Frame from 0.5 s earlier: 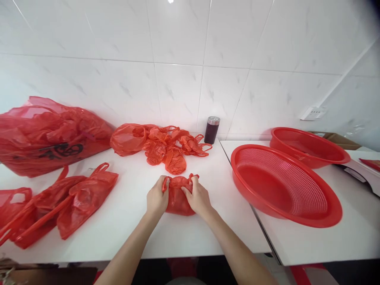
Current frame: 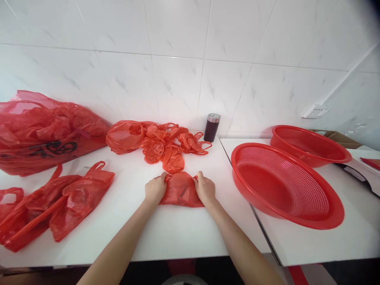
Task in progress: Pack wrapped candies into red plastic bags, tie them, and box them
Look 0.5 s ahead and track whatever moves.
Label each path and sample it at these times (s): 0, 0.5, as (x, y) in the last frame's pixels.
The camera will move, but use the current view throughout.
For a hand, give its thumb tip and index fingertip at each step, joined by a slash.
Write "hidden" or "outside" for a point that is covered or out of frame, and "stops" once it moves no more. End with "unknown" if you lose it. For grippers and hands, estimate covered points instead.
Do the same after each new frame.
left hand: (167, 180)/(165, 179) (146, 190)/(146, 197)
right hand: (195, 179)/(197, 180) (196, 178)/(204, 181)

